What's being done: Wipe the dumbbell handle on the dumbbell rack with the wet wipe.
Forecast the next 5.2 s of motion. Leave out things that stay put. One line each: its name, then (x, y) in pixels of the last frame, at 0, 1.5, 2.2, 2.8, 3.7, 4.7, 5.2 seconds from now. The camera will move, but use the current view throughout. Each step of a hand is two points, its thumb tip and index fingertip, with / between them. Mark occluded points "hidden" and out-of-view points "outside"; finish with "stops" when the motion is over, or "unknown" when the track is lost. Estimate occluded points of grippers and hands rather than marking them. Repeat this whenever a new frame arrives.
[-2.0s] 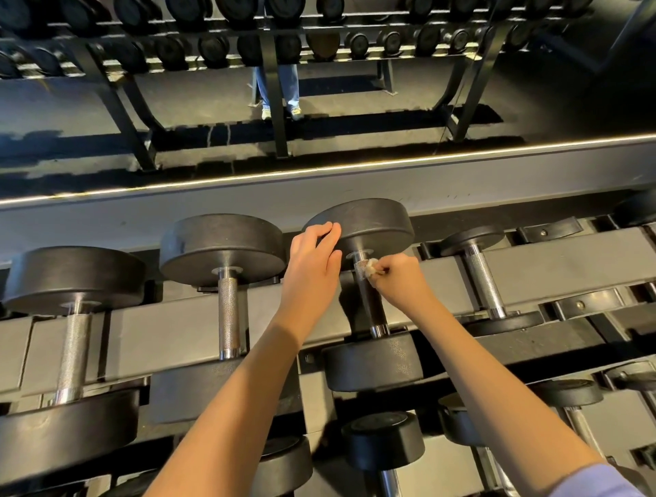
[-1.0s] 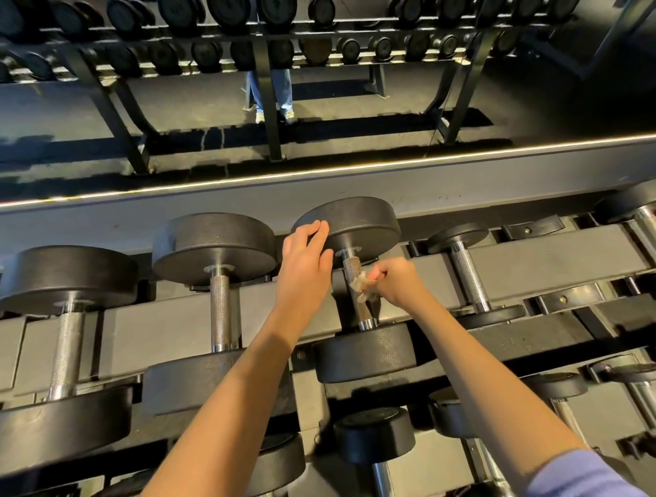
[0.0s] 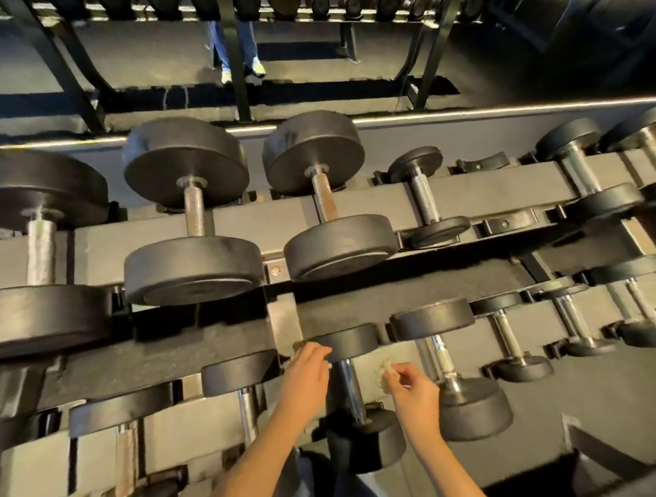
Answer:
crumpled off-white wet wipe: (386, 374) (359, 379) (359, 377) (351, 368) (361, 388) (352, 379) (355, 387)
left hand: (326, 356)/(330, 341) (341, 367)/(337, 345) (340, 369)/(336, 346) (340, 371)/(336, 347) (358, 403)/(358, 382) (352, 376)/(351, 378) (358, 382)/(352, 387)
right hand: (388, 371)/(385, 376) (361, 380)/(363, 392) (358, 383)/(358, 376) (350, 368)/(352, 370) (358, 387)/(360, 390) (375, 386)/(368, 392) (375, 388)/(379, 409)

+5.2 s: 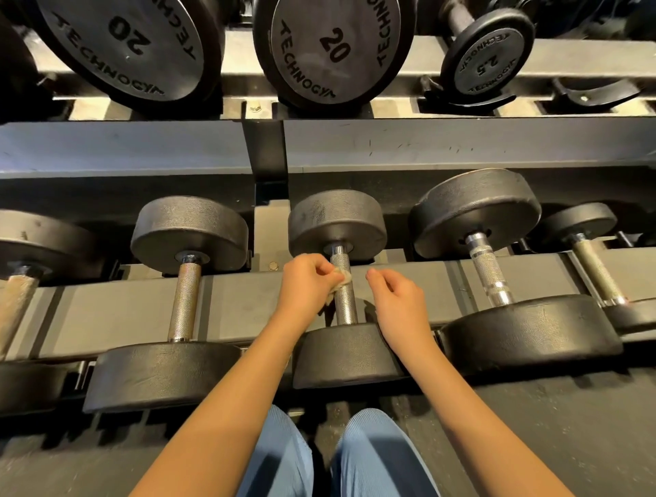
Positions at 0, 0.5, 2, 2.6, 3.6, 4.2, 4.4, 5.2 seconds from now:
crumpled off-white wet wipe: (341, 279) (342, 270) (481, 264) (499, 286) (526, 263) (497, 252) (499, 259) (491, 251)
left hand: (348, 272)/(338, 278) (344, 264)/(340, 273) (486, 264)/(490, 257) (501, 283)/(506, 277) (530, 266)/(531, 256) (483, 210)/(481, 183) (479, 212)/(474, 188) (482, 206)/(478, 183)
right hand: (370, 269)/(372, 296) (370, 270)/(373, 297) (540, 270)/(533, 291) (540, 270)/(535, 292) (534, 264)/(521, 253) (500, 250)/(497, 247) (502, 267)/(496, 262) (490, 255)/(486, 248)

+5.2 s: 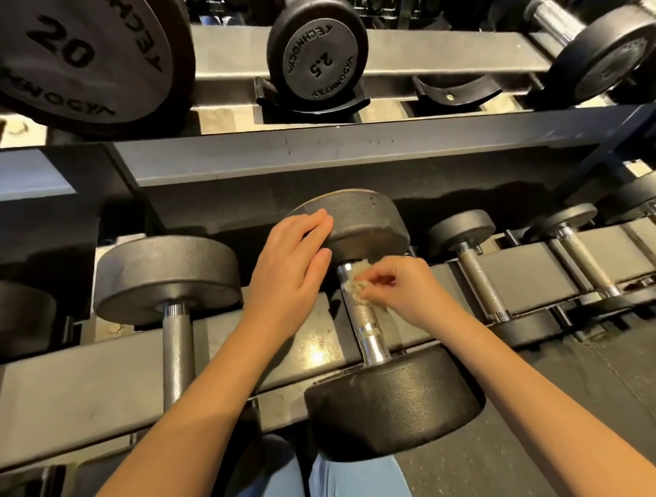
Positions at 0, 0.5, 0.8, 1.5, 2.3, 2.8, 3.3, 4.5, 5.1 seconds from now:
crumpled off-white wet wipe: (358, 287) (354, 284) (370, 327) (365, 290) (365, 298) (421, 164) outside (293, 0) (293, 19)
left hand: (325, 245)/(326, 212) (326, 242)/(328, 210) (326, 242)/(328, 210) (322, 236)/(329, 206) (322, 250)/(322, 216) (334, 156)/(318, 173) outside outside outside
right hand: (357, 292)/(351, 284) (353, 293)/(353, 285) (365, 335)/(369, 325) (356, 292)/(359, 284) (363, 304)/(376, 308) (424, 157)/(422, 155) outside outside/(297, 3) (296, 11)/(295, 19)

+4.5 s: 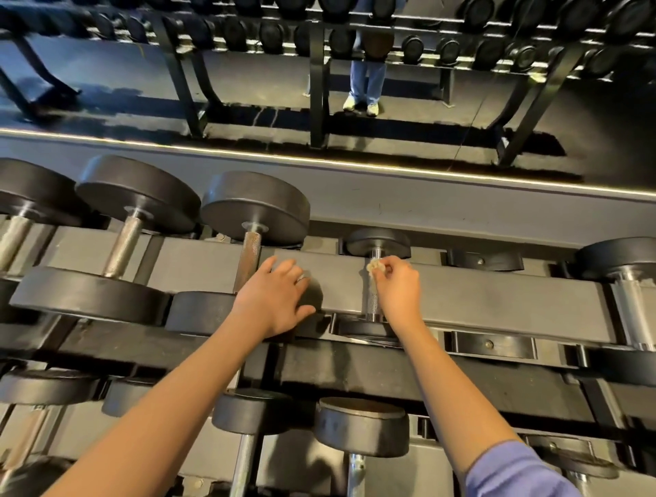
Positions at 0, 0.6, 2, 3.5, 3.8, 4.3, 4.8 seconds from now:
crumpled off-white wet wipe: (375, 267) (373, 272) (376, 306) (374, 264) (373, 279) (375, 287) (372, 305)
left hand: (315, 302)/(311, 270) (322, 300)/(317, 272) (325, 291)/(322, 266) (373, 265)/(374, 261) (376, 278)/(374, 279) (379, 283)/(373, 289) (378, 302)/(361, 313)
right hand: (379, 267)/(378, 266) (376, 270)/(376, 268) (379, 305)/(378, 307) (390, 294)/(395, 283) stops

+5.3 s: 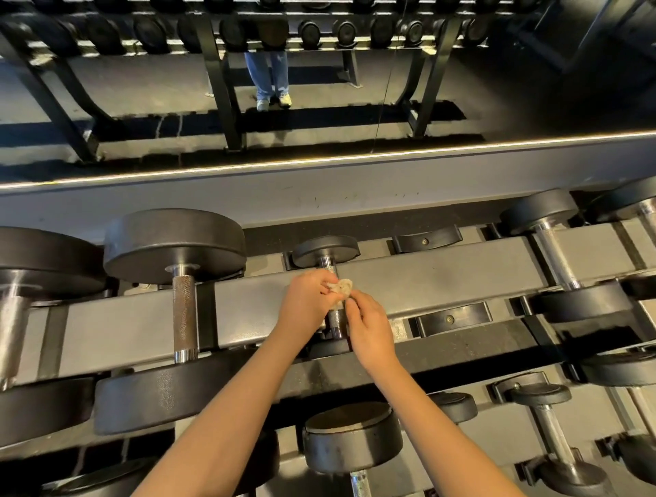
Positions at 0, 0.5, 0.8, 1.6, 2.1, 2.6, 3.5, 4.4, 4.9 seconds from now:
crumpled off-white wet wipe: (341, 289) (336, 293) (334, 289) (330, 294) (385, 312) (549, 272) (556, 242) (552, 238) (554, 233)
left hand: (343, 289)/(340, 282) (319, 266)/(317, 236) (313, 262)/(316, 234) (314, 261)/(316, 237) (338, 279)/(338, 257) (473, 306)/(466, 292) (503, 285)/(501, 254) stops
right hand: (348, 298)/(338, 293) (333, 288)/(338, 296) (331, 284)/(333, 285) (332, 293)/(337, 296) (388, 316)/(392, 318) (554, 271)/(557, 271) (562, 237)/(560, 239) (556, 233)/(556, 239) (559, 235)/(558, 229)

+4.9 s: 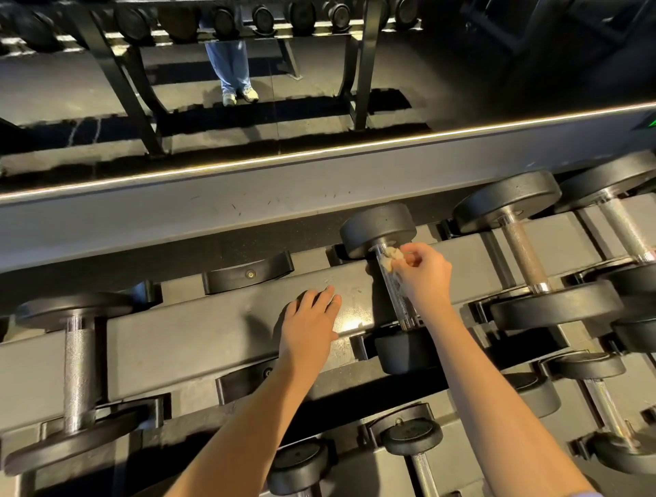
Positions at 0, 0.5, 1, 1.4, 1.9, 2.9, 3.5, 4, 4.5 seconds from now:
crumpled off-white wet wipe: (392, 257) (383, 256) (383, 261) (392, 290) (399, 303) (398, 271) (392, 280) (398, 300) (368, 341)
left hand: (339, 324)/(338, 284) (337, 328)/(339, 286) (336, 326)/(338, 285) (338, 325)/(338, 284) (409, 318)/(402, 286) (398, 281)/(399, 269) (393, 285)/(394, 275) (399, 301)/(398, 298) (363, 345)/(363, 332)
right hand: (396, 260)/(397, 253) (389, 251)/(389, 253) (387, 257)/(391, 249) (398, 287)/(403, 289) (402, 296)/(403, 306) (428, 301)/(418, 298) (429, 300)/(419, 299) (431, 301)/(420, 304) (420, 339)/(429, 311)

